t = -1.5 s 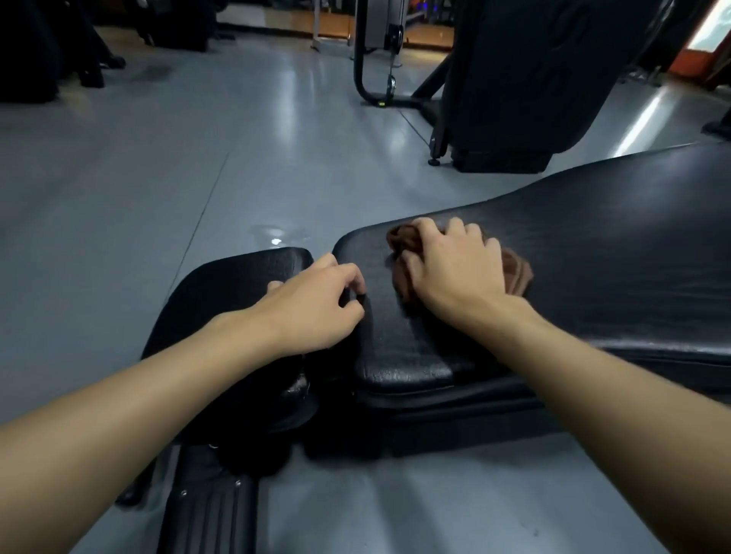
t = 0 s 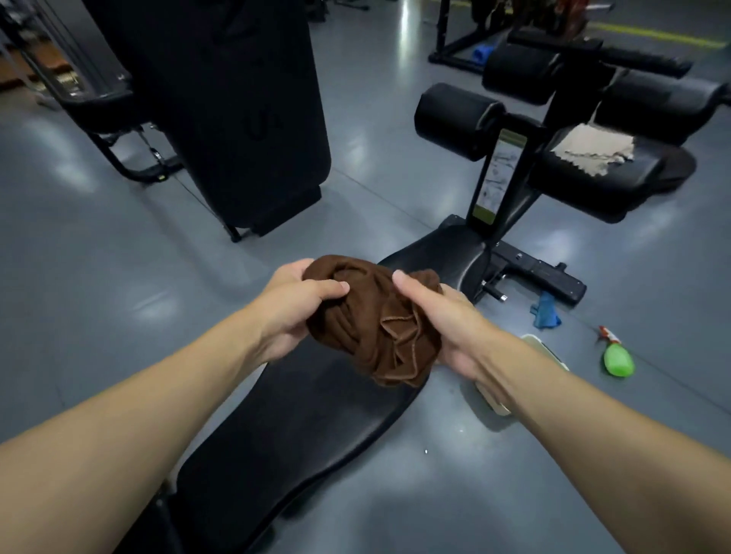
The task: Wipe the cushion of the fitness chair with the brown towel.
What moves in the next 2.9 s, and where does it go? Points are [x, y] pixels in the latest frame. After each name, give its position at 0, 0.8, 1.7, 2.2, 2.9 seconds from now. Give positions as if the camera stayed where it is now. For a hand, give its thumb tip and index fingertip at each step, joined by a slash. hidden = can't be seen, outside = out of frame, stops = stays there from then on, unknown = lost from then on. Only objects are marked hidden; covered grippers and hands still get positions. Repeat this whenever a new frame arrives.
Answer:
brown towel: [375, 318] [424, 114] [452, 15] [436, 52] [459, 98]
left hand: [345, 289]/[347, 276] [385, 87]/[388, 88] outside/[449, 1] [425, 26]/[423, 27] [452, 83]/[441, 64]
right hand: [391, 282]/[387, 294] [440, 84]/[440, 89] outside/[480, 10] [447, 32]/[452, 36] [467, 82]/[480, 78]

